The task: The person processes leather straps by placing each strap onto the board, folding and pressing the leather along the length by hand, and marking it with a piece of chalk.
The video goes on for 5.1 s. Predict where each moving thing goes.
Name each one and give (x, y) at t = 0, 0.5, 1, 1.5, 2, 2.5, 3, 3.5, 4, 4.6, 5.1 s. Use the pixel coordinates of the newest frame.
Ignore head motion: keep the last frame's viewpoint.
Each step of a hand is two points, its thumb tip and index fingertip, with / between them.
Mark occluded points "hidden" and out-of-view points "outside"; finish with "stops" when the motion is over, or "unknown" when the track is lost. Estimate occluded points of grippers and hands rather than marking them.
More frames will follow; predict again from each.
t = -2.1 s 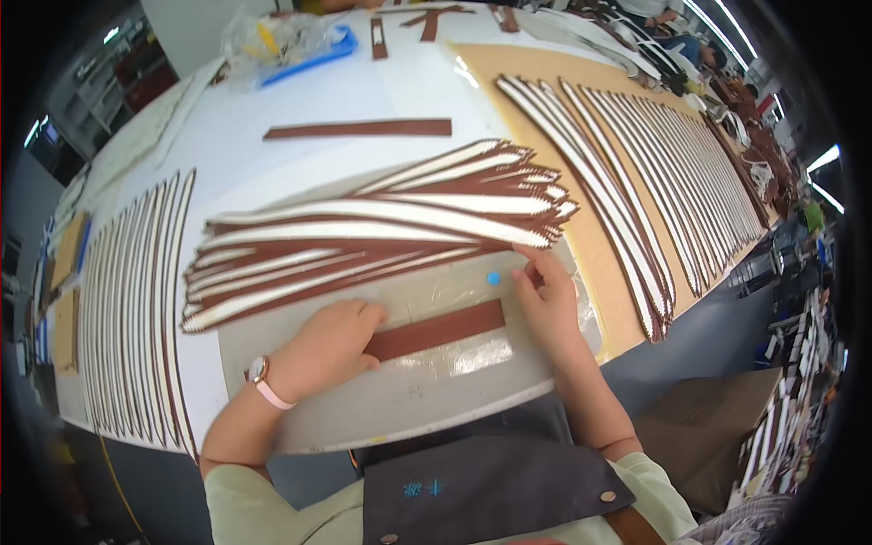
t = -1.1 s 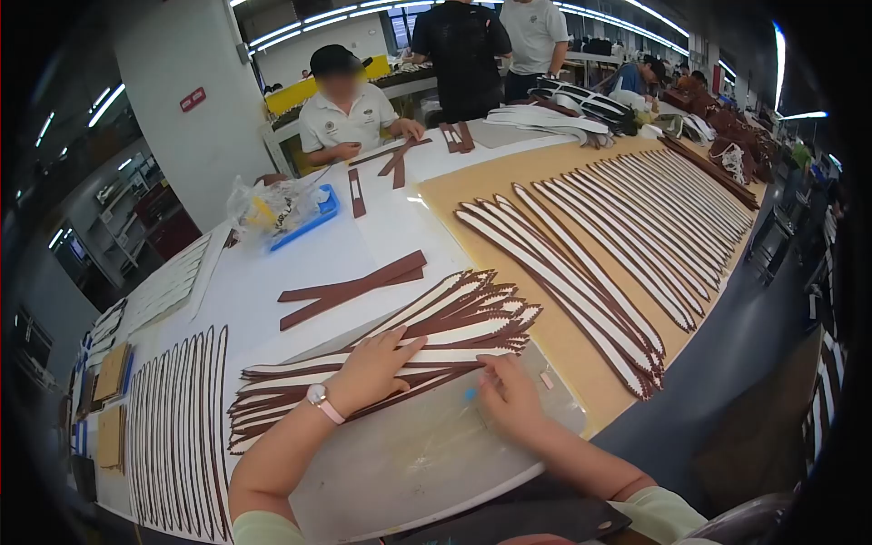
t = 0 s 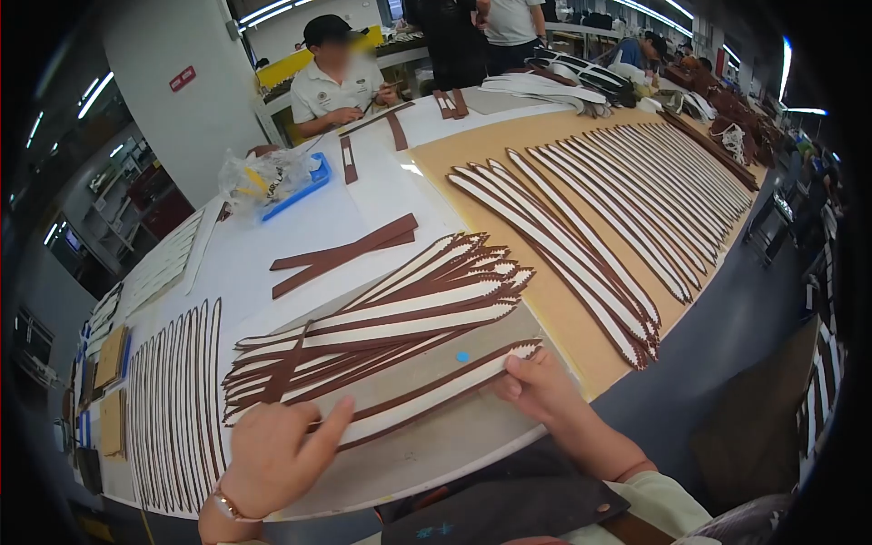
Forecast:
long brown leather strap with white lining: (388, 413) (387, 432) (400, 417) stops
left hand: (326, 444)/(343, 403) (348, 465)/(334, 435) (357, 449)/(349, 418) (358, 449)/(351, 419) (357, 445)/(351, 420) (435, 408)/(456, 392) (442, 404)/(469, 388) stops
right hand: (513, 352)/(499, 343) (517, 393)/(523, 373) (517, 391)/(522, 360) (515, 391)/(521, 359) (514, 392)/(521, 357) (515, 390)/(522, 357) (514, 389)/(522, 357) (516, 389)/(523, 359) (518, 389)/(524, 363) stops

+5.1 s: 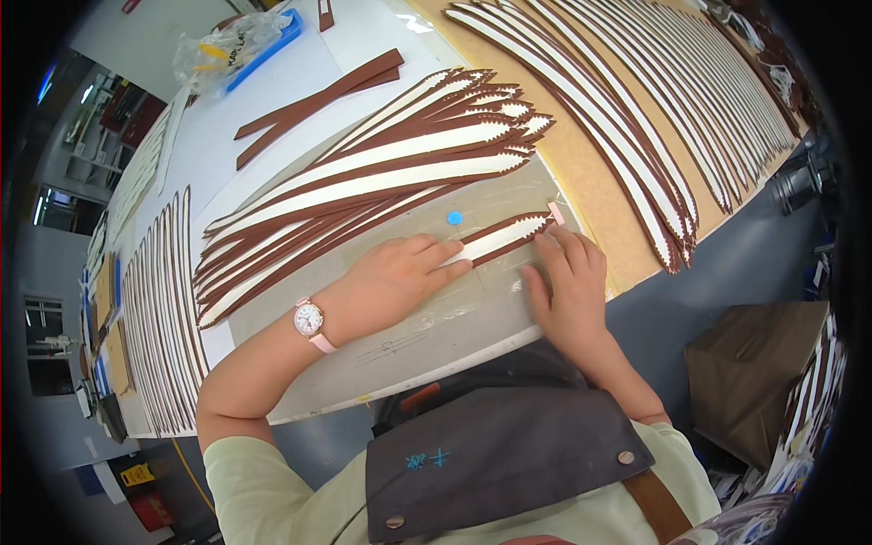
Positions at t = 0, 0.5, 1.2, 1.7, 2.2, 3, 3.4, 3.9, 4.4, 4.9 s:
long brown leather strap with white lining: (381, 286) (378, 288) (354, 300) (342, 309) (343, 306) (346, 304) (350, 302) (334, 311) stops
left hand: (430, 283)/(466, 262) (431, 284)/(466, 263) (433, 295)/(468, 275) (410, 297)/(415, 254) (433, 283)/(456, 259) (428, 294)/(454, 256) (439, 295)/(460, 246) (414, 296)/(427, 272) (408, 296)/(427, 277) (401, 302)/(415, 280)
right hand: (527, 273)/(537, 241) (505, 270)/(505, 244) (476, 264)/(462, 241) (483, 264)/(482, 263) (478, 264)/(479, 257) (484, 284)/(474, 263) (484, 284)/(478, 270) (482, 283)/(469, 263) (468, 300)/(462, 266) (456, 301)/(454, 260)

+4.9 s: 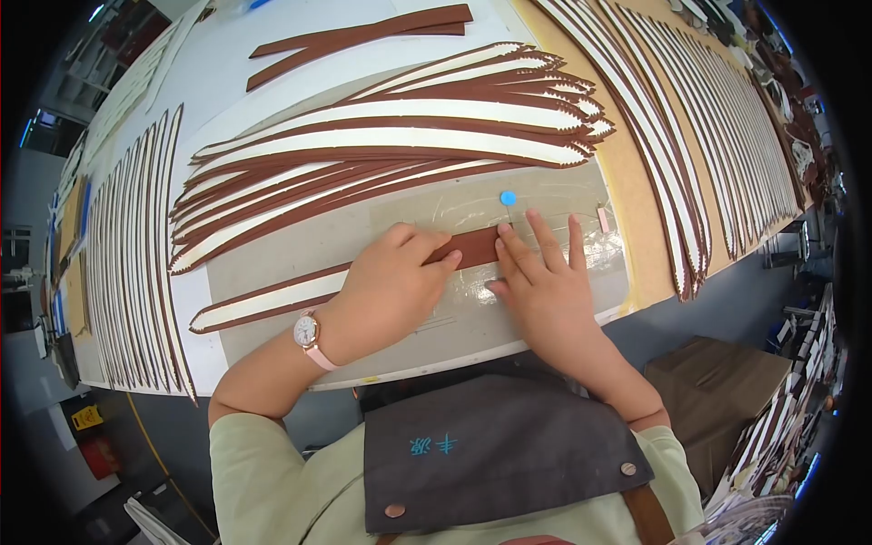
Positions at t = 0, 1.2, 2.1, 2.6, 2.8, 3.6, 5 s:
long brown leather strap with white lining: (347, 278) (345, 314) (323, 328) (320, 330) (338, 326) (349, 305) (362, 275)
left hand: (435, 278)/(457, 257) (473, 305)/(480, 256) (466, 302)/(469, 287) (466, 297)/(467, 295) (466, 289)/(478, 275) (461, 295)/(480, 244) (469, 272)/(483, 227)
right hand: (493, 288)/(502, 244) (514, 237)/(513, 275) (456, 302)/(481, 318) (457, 306)/(472, 322) (499, 266)/(504, 293) (523, 245)/(501, 258) (526, 259)/(515, 227)

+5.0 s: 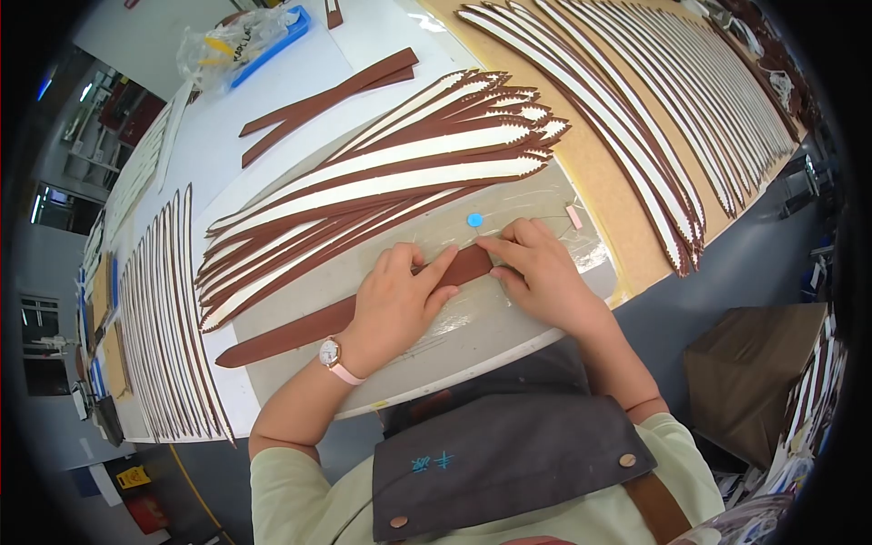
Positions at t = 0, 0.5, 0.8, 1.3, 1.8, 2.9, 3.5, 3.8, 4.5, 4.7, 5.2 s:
long brown leather strap with white lining: (354, 311) (351, 313) (346, 317) (342, 320) (337, 321) (328, 324) (326, 325) (326, 325) (333, 326) (339, 331) (258, 347)
round blue chalk: (474, 219) (474, 219) (474, 219) (474, 219) (474, 218) hidden (418, 301) (412, 302) (430, 242) stops
left hand: (450, 294)/(454, 251) (409, 313)/(417, 271) (397, 315)/(404, 285) (389, 322)/(404, 302) (384, 326)/(402, 304) (383, 333)/(400, 310) (384, 330)/(400, 305) (382, 330)/(400, 306) (381, 319)/(375, 286) (391, 329)/(388, 302) (107, 390)/(93, 318)
right hand: (500, 271)/(481, 244) (498, 269)/(479, 242) (496, 269)/(479, 244) (496, 268)/(477, 243) (477, 217)/(483, 208) (400, 278)/(401, 273) (420, 305)/(414, 298) (414, 307)/(408, 302) (458, 277)/(453, 242) (467, 292)/(466, 262) (500, 298)/(473, 234)

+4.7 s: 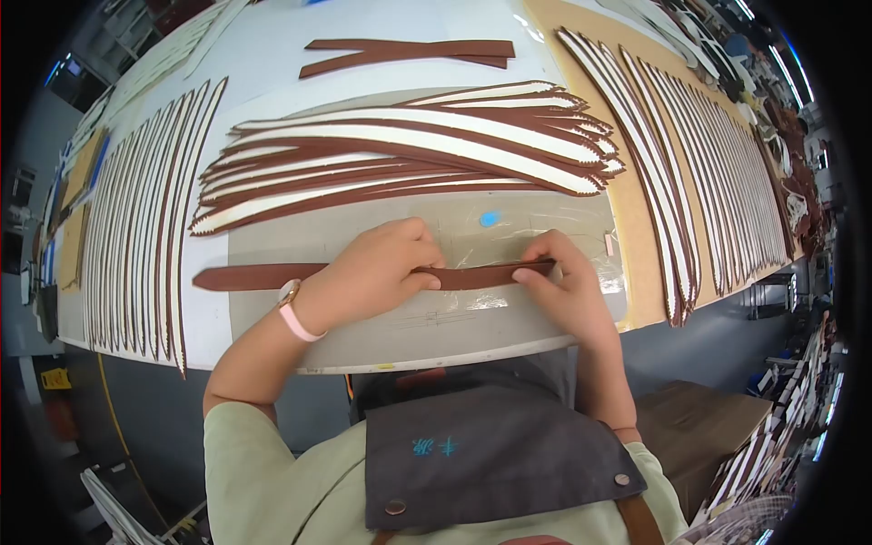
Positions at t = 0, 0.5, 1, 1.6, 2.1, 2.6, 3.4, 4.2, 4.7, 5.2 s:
long brown leather strap with white lining: (371, 277) (408, 248) (455, 248) (462, 247) (462, 254) (464, 253) (465, 252) (471, 252) (474, 250) (457, 252)
left hand: (429, 291)/(435, 262) (92, 236)/(142, 92) (281, 261)/(310, 244) (364, 276)/(351, 223) (371, 281)/(356, 247) (495, 271)/(520, 252) (499, 270)/(534, 260) (488, 265)/(533, 259) stops
right hand: (519, 276)/(523, 249) (565, 288)/(590, 224) (548, 277)/(562, 247) (552, 276)/(565, 249) (555, 277)/(566, 253) (556, 275)/(567, 255) (557, 274)/(567, 255) (556, 276)/(569, 255) (573, 291)/(588, 265) (552, 260)/(547, 239)

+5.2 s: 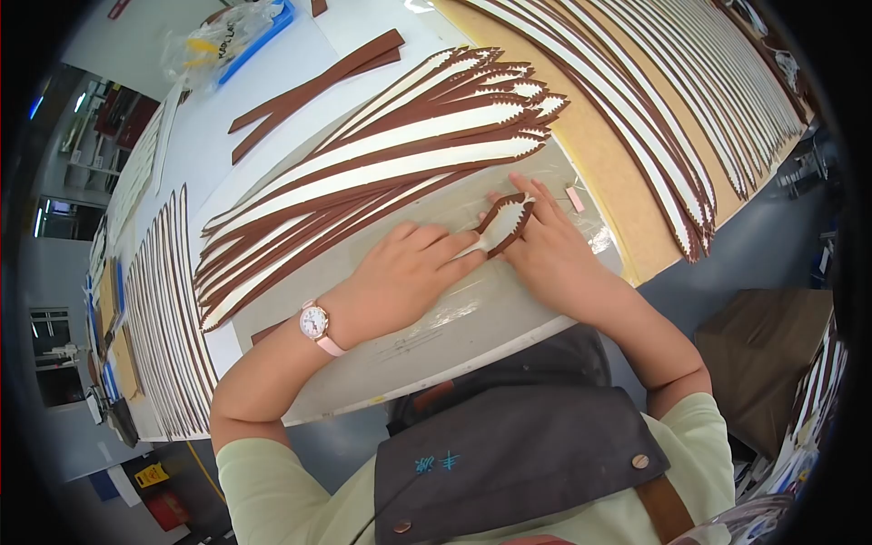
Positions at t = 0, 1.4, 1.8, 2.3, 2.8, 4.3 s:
long brown leather strap with white lining: (395, 279) (362, 302) (360, 301) (363, 298) (367, 292) (367, 302)
left hand: (438, 276)/(480, 254) (435, 286)/(446, 244) (446, 290)/(466, 252) (444, 284)/(470, 251) (442, 285)/(471, 248) (451, 287)/(467, 239)
right hand: (504, 246)/(492, 225) (489, 260)/(479, 235) (490, 260)/(479, 235) (488, 256)/(474, 233) (504, 281)/(491, 254) (495, 276)/(486, 258)

